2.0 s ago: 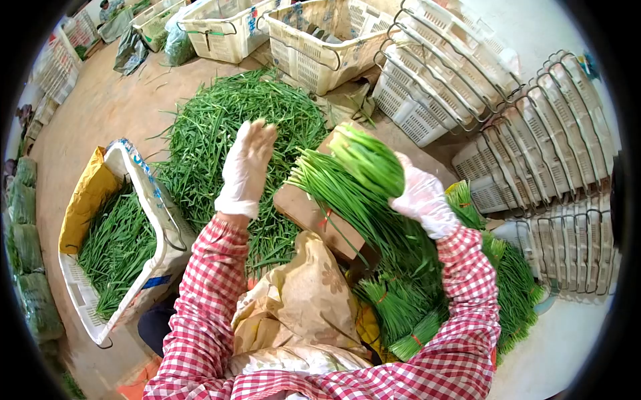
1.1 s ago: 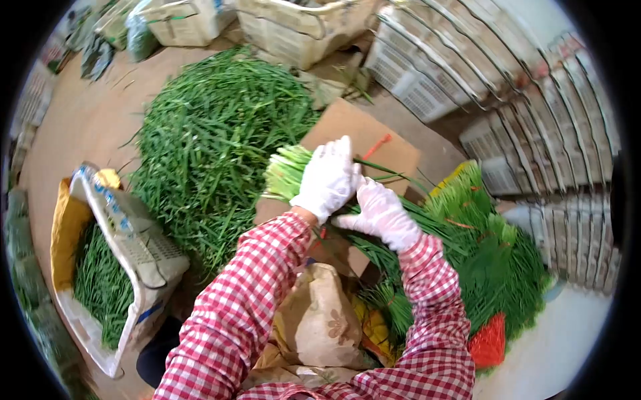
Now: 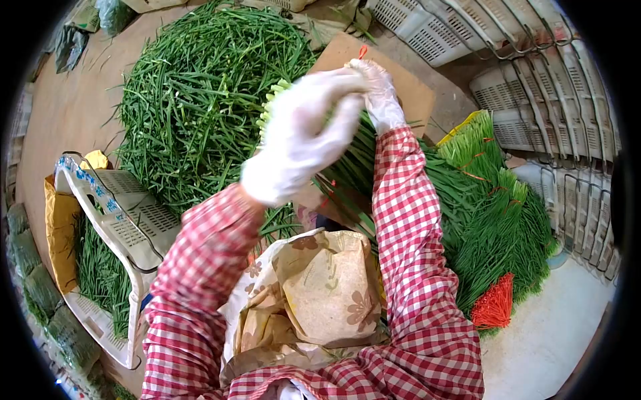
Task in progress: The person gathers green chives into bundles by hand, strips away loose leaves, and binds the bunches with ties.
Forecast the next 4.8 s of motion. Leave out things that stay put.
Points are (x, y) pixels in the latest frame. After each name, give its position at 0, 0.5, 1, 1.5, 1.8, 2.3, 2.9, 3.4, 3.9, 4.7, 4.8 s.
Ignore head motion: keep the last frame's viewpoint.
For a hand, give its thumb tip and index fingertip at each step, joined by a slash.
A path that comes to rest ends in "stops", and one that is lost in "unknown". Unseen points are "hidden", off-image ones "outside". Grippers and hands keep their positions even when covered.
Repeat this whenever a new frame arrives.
large bundle of green chives: (359, 158) (359, 158) (359, 158) (359, 158) (387, 154) (382, 167) (384, 165) (387, 165) (384, 161) (419, 177) (416, 178)
red plastic tie: (362, 55) (347, 91) (350, 86) (299, 199) (347, 145) (331, 107) (332, 108) (337, 107) (332, 142) (321, 146) (320, 146)
left hand: (352, 98)/(365, 93) (319, 180)/(336, 172) (321, 200)/(326, 188) (287, 239)/(290, 231) (354, 156)/(357, 154) (331, 113)/(338, 120) (331, 112)/(337, 117) (334, 118)/(337, 122) (319, 202)/(322, 99) (314, 192)/(330, 150) (308, 185)/(323, 150)
right hand: (357, 61)/(351, 64) (343, 65)/(341, 65) (348, 62)/(348, 62) (328, 96)/(332, 98) (326, 96)/(329, 97) (334, 103)/(330, 100) (334, 112)/(328, 108) (336, 113)/(334, 119) (347, 107)/(345, 111) (317, 182)/(320, 178) (312, 182)/(315, 172)

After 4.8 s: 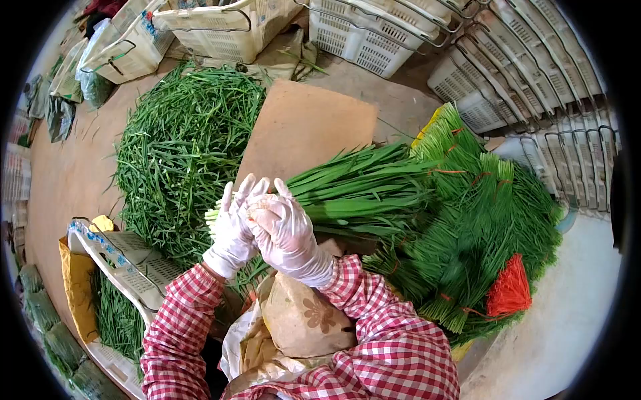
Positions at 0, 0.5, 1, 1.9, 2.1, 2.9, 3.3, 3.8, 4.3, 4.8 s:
large bundle of green chives: (335, 197) (318, 177) (334, 160) (338, 160) (324, 165) (314, 162) (305, 155) (361, 154) (394, 195) (374, 236)
red plastic tie: (280, 190) (277, 190) (280, 188) (303, 173) (289, 176) (239, 192) (246, 190) (261, 171) (413, 226) (399, 256)
left hand: (270, 223)/(274, 192) (257, 163)/(263, 155) (234, 170)/(263, 162) (238, 164)/(243, 143) (205, 153)/(234, 131) (263, 200)/(254, 167) (265, 208)/(255, 169) (352, 267)/(386, 230) (443, 346)/(442, 313) (396, 334)/(418, 312)
right hand: (254, 220)/(251, 213) (247, 262)/(241, 253) (256, 235)/(262, 201) (250, 218)/(245, 219) (254, 222)/(253, 224) (256, 237)/(262, 237) (300, 259)/(307, 232) (385, 320)/(358, 300) (444, 280)/(428, 277) (421, 306)/(418, 288)

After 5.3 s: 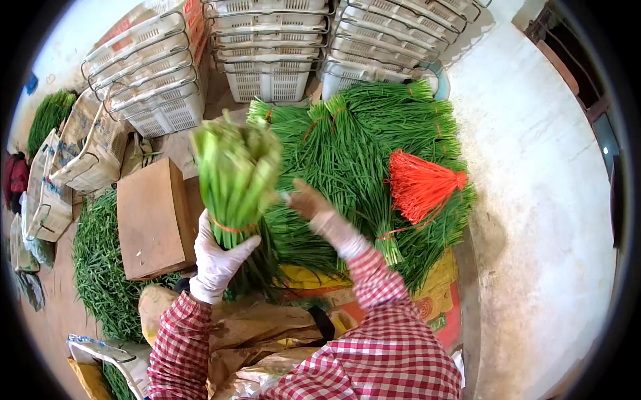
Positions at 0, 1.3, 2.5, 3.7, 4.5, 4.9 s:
large bundle of green chives: (236, 205) (290, 251) stops
red plastic tie: (232, 228) (270, 251) stops
red plastic tie: hidden hidden hidden (428, 214) (288, 246) (144, 263)
left hand: (255, 240)/(226, 202) (124, 331)/(127, 337) (119, 363)/(120, 364) (122, 367)/(123, 367) (142, 393)/(140, 393) outside
right hand: (294, 237)/(288, 193) (320, 247)/(327, 238) (426, 215)/(430, 222) (426, 216)/(425, 221) (418, 205)/(419, 206) (157, 260)/(147, 263)

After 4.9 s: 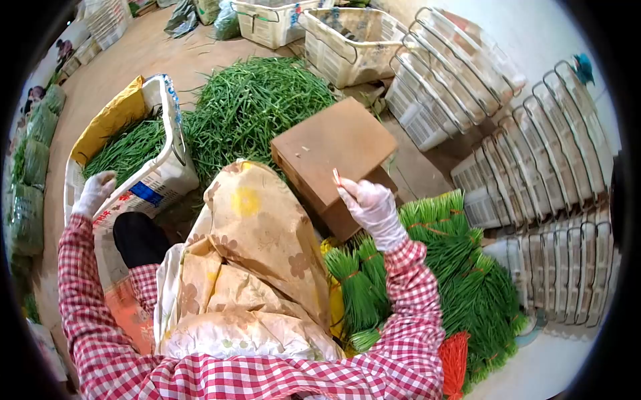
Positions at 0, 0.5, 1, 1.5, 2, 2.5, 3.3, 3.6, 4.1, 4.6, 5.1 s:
red plastic tie: (338, 179) (311, 140) (319, 131) hidden hidden hidden hidden hidden hidden (322, 129) (322, 129)
handful of green chives: hidden hidden hidden (93, 214) (92, 222) (93, 224) (77, 165) hidden (132, 183) (56, 221) (136, 287)
left hand: (114, 183)/(115, 178) (103, 275)/(102, 272) (76, 238)/(74, 238) (70, 232)/(71, 234) (65, 232)/(65, 228) (58, 259)/(57, 254) (73, 167)/(79, 160) unknown
right hand: (347, 194)/(342, 184) (356, 129)/(354, 129) (362, 119)/(362, 112) (100, 160)/(102, 153) (103, 229)/(94, 202) (105, 225)/(100, 206) (86, 183)/(83, 172) (30, 143)/(27, 130) (135, 198)/(140, 161) (92, 266)/(100, 242) (131, 179)/(127, 199)

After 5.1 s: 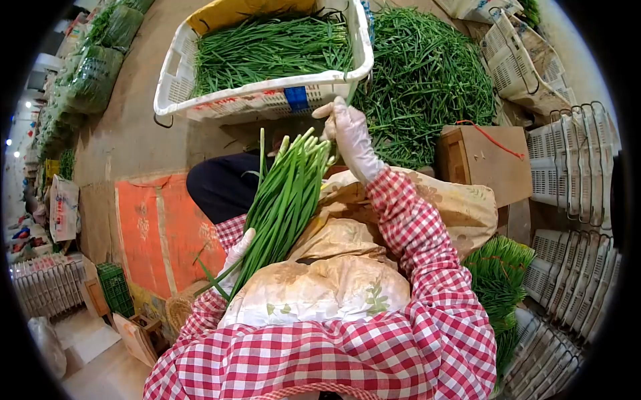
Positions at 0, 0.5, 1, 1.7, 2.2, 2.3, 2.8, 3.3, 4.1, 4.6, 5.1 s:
handful of green chives: (280, 208) (261, 197) (274, 200) (283, 200) (285, 200) (293, 195) (310, 174) (299, 189) (285, 180) (276, 188) (293, 186)
left hand: (247, 231)/(268, 223) (246, 238)/(250, 216) (255, 244)/(259, 226) (258, 246)/(268, 228) (243, 234)/(260, 217) (253, 233)/(262, 214) (295, 238)/(277, 183) (255, 227)/(281, 213) (273, 235)/(274, 217) (246, 217)/(262, 209) (262, 221)/(273, 212)
right hand: (345, 92)/(321, 108) (350, 123)/(346, 127) (317, 177)/(326, 141) (407, 75)/(399, 44) (320, 152)/(317, 167) (404, 98)/(386, 127) (340, 127)/(307, 127) (329, 126)/(290, 130) (347, 114)/(341, 118) (341, 145)/(335, 138) (327, 151)/(332, 122)

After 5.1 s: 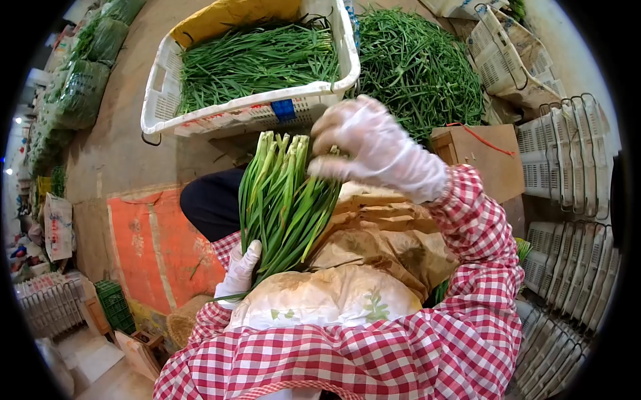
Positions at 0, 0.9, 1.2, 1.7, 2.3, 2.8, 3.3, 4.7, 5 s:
left hand: (256, 243)/(267, 232) (217, 240)/(255, 224) (223, 245)/(263, 227) (215, 245)/(261, 231) (205, 239)/(251, 221) (212, 243)/(255, 220) (214, 239)/(261, 215) (215, 240)/(255, 218) (219, 231)/(256, 215)
right hand: (317, 174)/(321, 141) (384, 127)/(398, 103) (348, 192)/(353, 206) (321, 198)/(318, 175) (385, 113)/(384, 94) (314, 169)/(319, 151) (344, 174)/(331, 139) (385, 106)/(381, 95) (321, 178)/(310, 162)

